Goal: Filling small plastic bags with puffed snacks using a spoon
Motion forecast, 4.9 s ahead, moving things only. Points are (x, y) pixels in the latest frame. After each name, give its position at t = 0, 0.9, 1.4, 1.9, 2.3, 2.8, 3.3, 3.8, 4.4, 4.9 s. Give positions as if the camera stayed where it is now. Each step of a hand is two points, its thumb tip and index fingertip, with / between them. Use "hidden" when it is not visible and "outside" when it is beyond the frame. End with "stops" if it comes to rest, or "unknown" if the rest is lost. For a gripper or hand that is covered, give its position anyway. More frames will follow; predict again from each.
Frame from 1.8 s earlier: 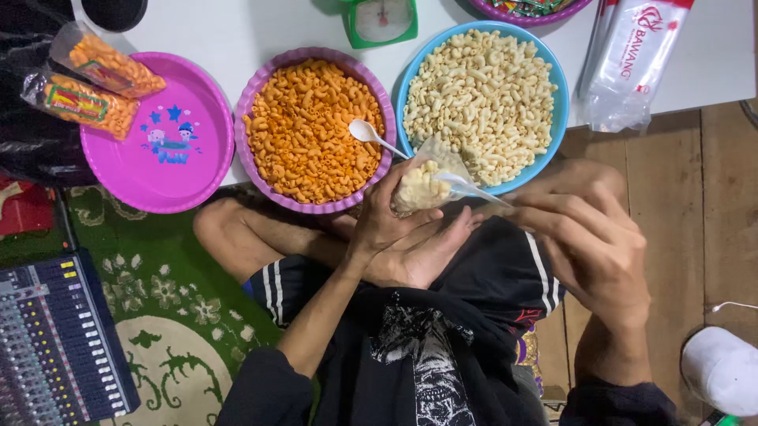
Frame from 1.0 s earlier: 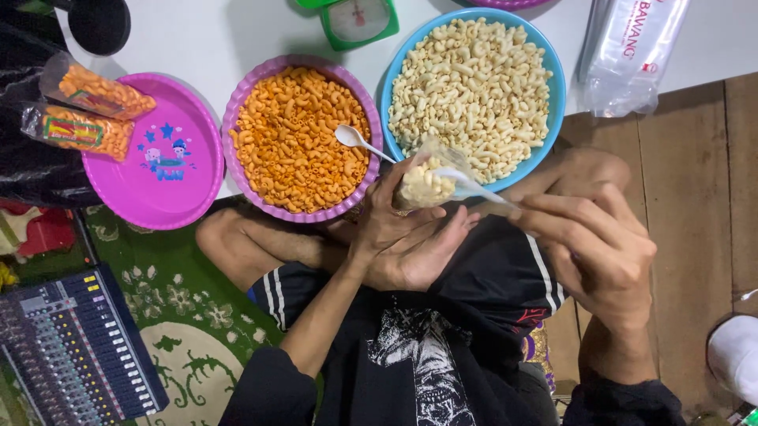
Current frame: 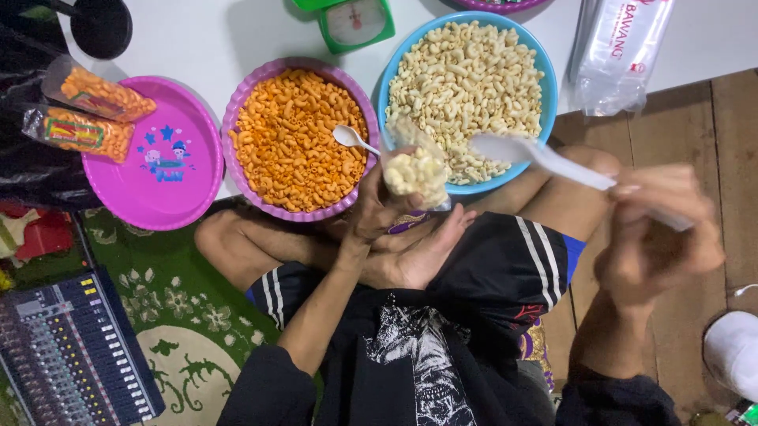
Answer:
clear plastic bag of pale puffed snacks: (415, 169) (362, 157) (379, 158) (414, 168) (414, 174) (407, 176) (404, 180) (406, 178) (426, 177) (429, 176)
white plastic spoon: (574, 173) (532, 125) (539, 137) (533, 154) (458, 186) (451, 195) (482, 190) (581, 120) (542, 128) (545, 128)
left hand: (424, 204)/(413, 149) (392, 178)/(358, 145) (406, 182)/(376, 146) (428, 199)/(409, 157) (434, 202)/(408, 160) (429, 204)/(406, 161) (423, 212)/(405, 160) (420, 215)/(403, 158) (443, 207)/(416, 162) (446, 207)/(419, 162)
right hand: (626, 195)/(629, 191) (548, 136)/(541, 129) (564, 146)/(559, 140) (571, 166)/(569, 156) (485, 205)/(465, 197) (485, 210)/(470, 207) (520, 211)/(517, 215) (602, 132)/(605, 122) (560, 139)/(553, 132) (570, 138)/(565, 131)

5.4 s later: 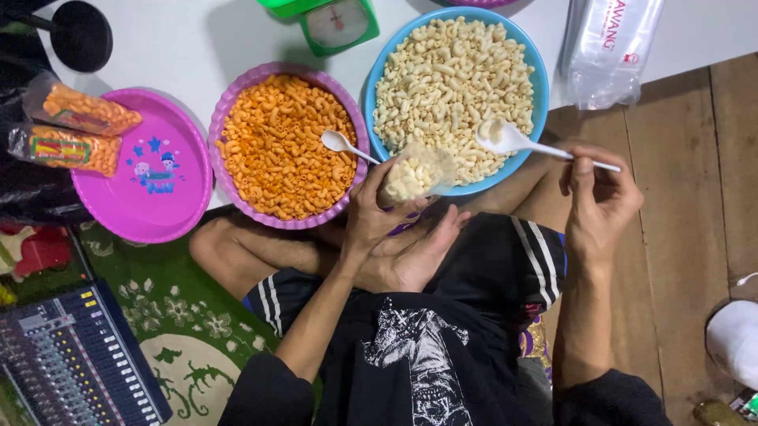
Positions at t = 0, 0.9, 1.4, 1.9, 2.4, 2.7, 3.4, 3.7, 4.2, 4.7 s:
clear plastic bag of pale puffed snacks: (415, 176) (404, 187) (404, 189) (407, 190) (406, 188) (401, 190) (389, 182) (388, 184) (399, 190) (405, 175)
white plastic spoon: (545, 149) (449, 202) (447, 202) (450, 202) (451, 211) (437, 212) (427, 181) (431, 175) (476, 182) (544, 94)
left hand: (425, 204)/(401, 159) (423, 206)/(396, 167) (423, 210)/(395, 170) (424, 214)/(396, 168) (419, 215)/(389, 171) (416, 222)/(390, 173) (388, 209)/(390, 170) (389, 210)/(387, 157) (417, 241)/(399, 170) (425, 220)/(398, 161)
right hand: (577, 160)/(575, 152) (484, 230)/(461, 221) (478, 231)/(463, 221) (476, 240)/(465, 215) (480, 251)/(472, 232) (465, 246)/(459, 229) (483, 200)/(464, 192) (489, 185)/(489, 181) (536, 178)/(520, 168) (614, 93)/(609, 74)

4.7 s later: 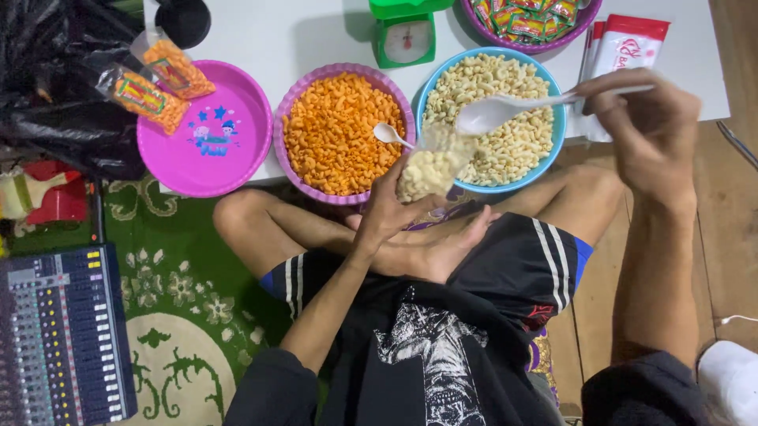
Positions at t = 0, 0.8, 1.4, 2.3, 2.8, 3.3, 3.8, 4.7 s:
clear plastic bag of pale puffed snacks: (431, 168) (419, 182) (426, 182) (445, 186) (441, 183) (437, 185) (438, 186) (418, 178)
white plastic spoon: (548, 101) (523, 166) (519, 170) (491, 178) (490, 176) (496, 173) (488, 184) (545, 187)
left hand: (444, 205)/(426, 158) (442, 207)/(415, 173) (447, 209)/(418, 171) (463, 221)/(442, 178) (462, 215)/(443, 173) (452, 218)/(434, 170) (454, 218)/(437, 173) (442, 206)/(417, 169)
right hand: (594, 102)/(591, 88) (541, 174)/(535, 170) (541, 176)/(537, 172) (514, 187)/(507, 188) (519, 188)/(508, 187) (524, 190)/(520, 184) (516, 205)/(511, 196) (565, 191)/(558, 190)

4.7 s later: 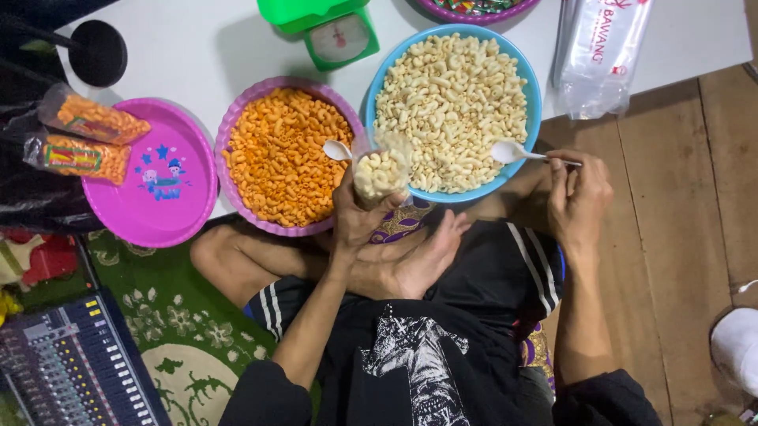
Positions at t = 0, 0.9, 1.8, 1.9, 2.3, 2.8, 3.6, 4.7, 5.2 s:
clear plastic bag of pale puffed snacks: (380, 170) (399, 174) (412, 187) (409, 186) (404, 189) (392, 183) (397, 183) (419, 184) (408, 188)
white plastic spoon: (535, 156) (541, 157) (464, 196) (459, 199) (456, 204) (559, 111) (514, 144) (470, 194) (470, 200)
left hand: (410, 201)/(379, 158) (419, 208)/(394, 161) (430, 222)/(403, 167) (428, 223)/(402, 166) (422, 227)/(395, 169) (411, 217)/(388, 168) (422, 209)/(395, 173) (436, 218)/(413, 170) (428, 222)/(404, 172)
right hand: (560, 160)/(552, 158) (571, 164)/(568, 158) (507, 225)/(485, 212) (501, 230)/(486, 217) (494, 227)/(483, 218) (599, 125)/(606, 107) (534, 152)/(526, 146) (506, 212)/(496, 205) (499, 221)/(495, 214)

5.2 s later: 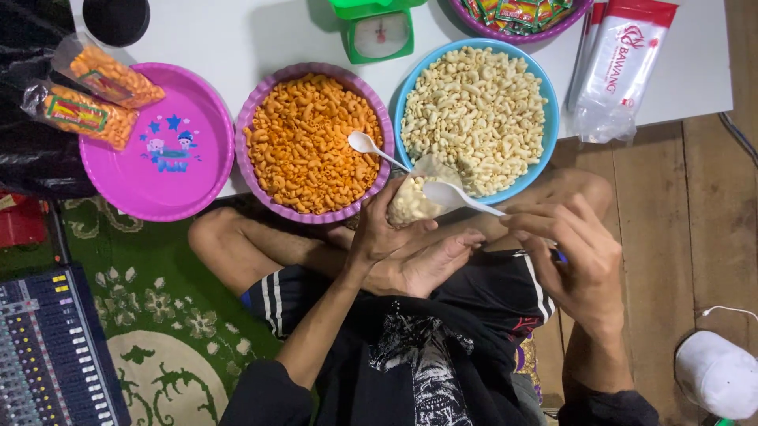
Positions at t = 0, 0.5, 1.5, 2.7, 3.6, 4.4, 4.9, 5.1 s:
clear plastic bag of pale puffed snacks: (419, 195) (421, 195) (426, 185) (421, 187) (437, 196) stops
white plastic spoon: (488, 211) (520, 202) (534, 165) (533, 169) (506, 196) (497, 202) stops
right hand: (514, 233)/(512, 225) (558, 218)/(552, 216) (553, 173)/(548, 168) (553, 178)/(549, 171) (533, 219)/(534, 214) (528, 234)/(517, 221) (537, 234)/(533, 227) (538, 235)/(528, 221)

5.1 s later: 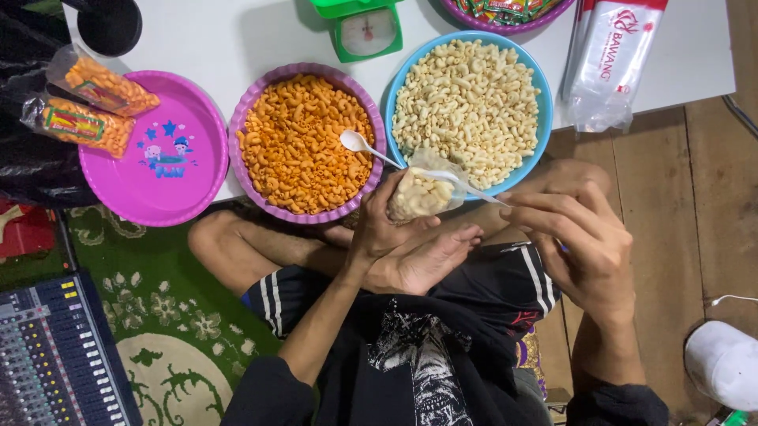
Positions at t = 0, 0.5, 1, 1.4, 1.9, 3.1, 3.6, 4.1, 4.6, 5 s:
clear plastic bag of pale puffed snacks: (424, 189) (410, 177) (381, 168) (359, 169) (369, 170) (360, 174) (366, 175) (364, 172) stops
white plastic spoon: (482, 196) (571, 153) (522, 157) (503, 108) (516, 116) (486, 158) (499, 128) (505, 154) (490, 152) (464, 154)
left hand: (439, 226)/(416, 173) (426, 211)/(405, 164) (406, 199)/(375, 161) (384, 196)/(354, 161) (393, 194)/(363, 161) (387, 198)/(356, 166) (390, 199)/(355, 165) (389, 194)/(357, 162) (391, 188)/(360, 155) (391, 196)/(360, 164)
right hand: (522, 228)/(510, 214) (592, 162)/(593, 157) (532, 175)/(525, 163) (509, 131)/(504, 122) (527, 147)/(522, 137) (499, 185)/(488, 179) (508, 156)/(503, 145) (515, 182)/(506, 174) (505, 177)/(488, 169) (481, 179)/(467, 175)

